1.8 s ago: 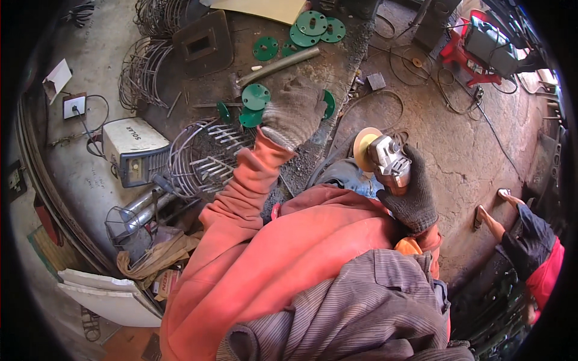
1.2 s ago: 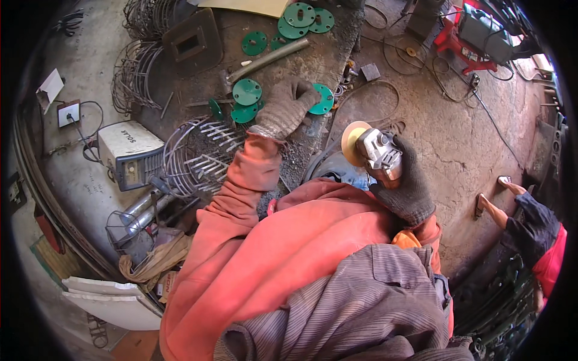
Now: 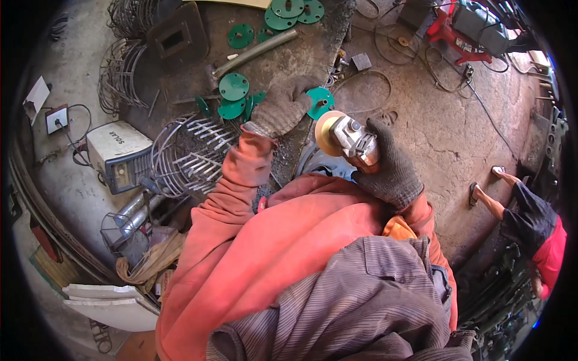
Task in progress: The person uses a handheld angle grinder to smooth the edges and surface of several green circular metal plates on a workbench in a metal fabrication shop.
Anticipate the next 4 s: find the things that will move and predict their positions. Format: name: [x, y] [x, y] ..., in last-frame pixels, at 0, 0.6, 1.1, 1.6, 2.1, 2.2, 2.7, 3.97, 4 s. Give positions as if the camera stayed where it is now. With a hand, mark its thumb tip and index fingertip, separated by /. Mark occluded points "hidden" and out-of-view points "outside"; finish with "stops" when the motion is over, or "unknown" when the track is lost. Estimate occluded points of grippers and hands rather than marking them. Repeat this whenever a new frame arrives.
angle grinder: [351, 140] [351, 137] [353, 134] [353, 136] [353, 136] [353, 133] [376, 135] [349, 142] [349, 142]
left hand: [309, 100]/[318, 86] [309, 100]/[318, 86] [309, 101]/[318, 87] [309, 101]/[318, 88] [311, 101]/[319, 86] [311, 100]/[319, 86] [302, 101]/[302, 81] [312, 104]/[316, 93] [311, 103]/[316, 93]
right hand: [357, 174]/[369, 121] [356, 170]/[367, 118] [359, 167]/[370, 116] [359, 171]/[368, 118] [357, 170]/[369, 117] [359, 167]/[371, 119] [375, 167]/[393, 124] [356, 175]/[367, 126] [356, 175]/[367, 126]

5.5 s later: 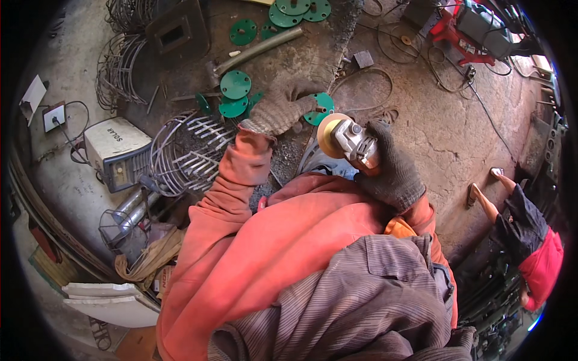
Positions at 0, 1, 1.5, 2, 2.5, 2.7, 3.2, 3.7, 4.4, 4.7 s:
angle grinder: [352, 142] [390, 138] [356, 145] [353, 143] [354, 139] [354, 137] [354, 138] [391, 137] [361, 143] [353, 144]
green round metal plate: [319, 108] [315, 83] [320, 102] [318, 103] [318, 104] [319, 103] [318, 102] [299, 92] [317, 117] [317, 118]
left hand: [320, 103]/[323, 91] [303, 95]/[306, 79] [313, 99]/[305, 107] [315, 99]/[308, 102] [312, 100]/[306, 102] [314, 101]/[309, 103] [313, 100]/[306, 102] [297, 91]/[291, 74] [320, 100]/[318, 96] [321, 98]/[319, 98]
right hand: [358, 172]/[369, 122] [384, 172]/[408, 129] [360, 177]/[376, 129] [360, 179]/[372, 128] [360, 176]/[371, 122] [360, 172]/[372, 122] [361, 171]/[374, 122] [384, 172]/[407, 126] [363, 177]/[380, 127] [359, 176]/[370, 127]

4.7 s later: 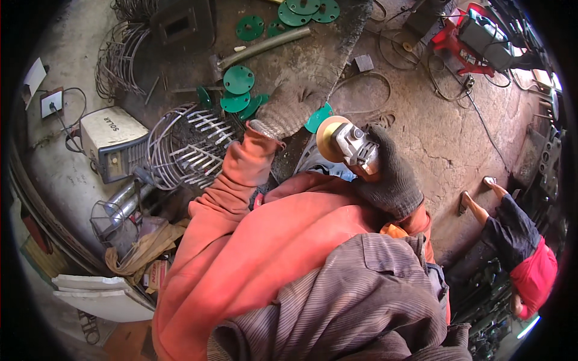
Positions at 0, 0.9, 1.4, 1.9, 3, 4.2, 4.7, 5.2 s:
angle grinder: [352, 145] [356, 141] [373, 142] [366, 143] [356, 139] [349, 144] stops
green round metal plate: [318, 118] [318, 116] [314, 24] stops
green round metal plate: [238, 79] [238, 79] [242, 79] [302, 91] [321, 112] [324, 100] stops
left hand: [323, 98]/[320, 98] [317, 97]/[316, 92] [245, 70]/[230, 53] [296, 78]/[296, 78] [324, 99]/[322, 98] [320, 89]/[312, 91] stops
right hand: [357, 177]/[370, 129] [359, 174]/[376, 127] [370, 174]/[388, 130] [364, 178]/[386, 132] [358, 172]/[373, 123] [354, 177]/[369, 129] [355, 178]/[370, 127] [355, 172]/[368, 125]

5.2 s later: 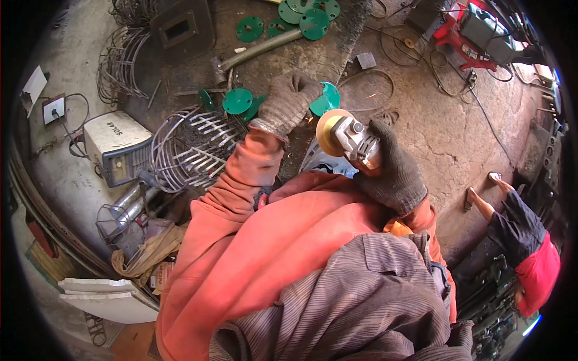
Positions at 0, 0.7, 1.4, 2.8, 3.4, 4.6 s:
angle grinder: [353, 139] [392, 141] [361, 145] [355, 138] [357, 136] [369, 133]
green round metal plate: [326, 98] [313, 103] [322, 113] [319, 114] [319, 115] [323, 132]
left hand: [321, 88]/[314, 88] [297, 98]/[305, 92] [318, 102]/[322, 92] [319, 101]/[324, 96] [320, 101]/[325, 95] [324, 121]/[327, 114]
right hand: [359, 171]/[371, 123] [385, 175]/[408, 131] [364, 177]/[379, 130] [360, 174]/[374, 124] [362, 172]/[375, 121] [371, 162]/[389, 122]

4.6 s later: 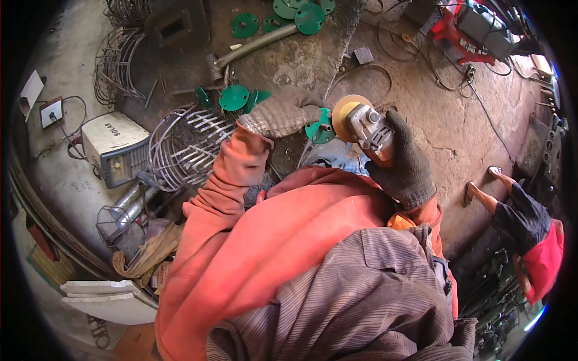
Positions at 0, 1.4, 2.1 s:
angle grinder: [368, 127] [365, 123] [385, 116]
green round metal plate: [321, 127] [324, 131] [325, 103]
right hand: [370, 157]/[387, 116] [372, 157]/[385, 108] [383, 151]/[408, 109]

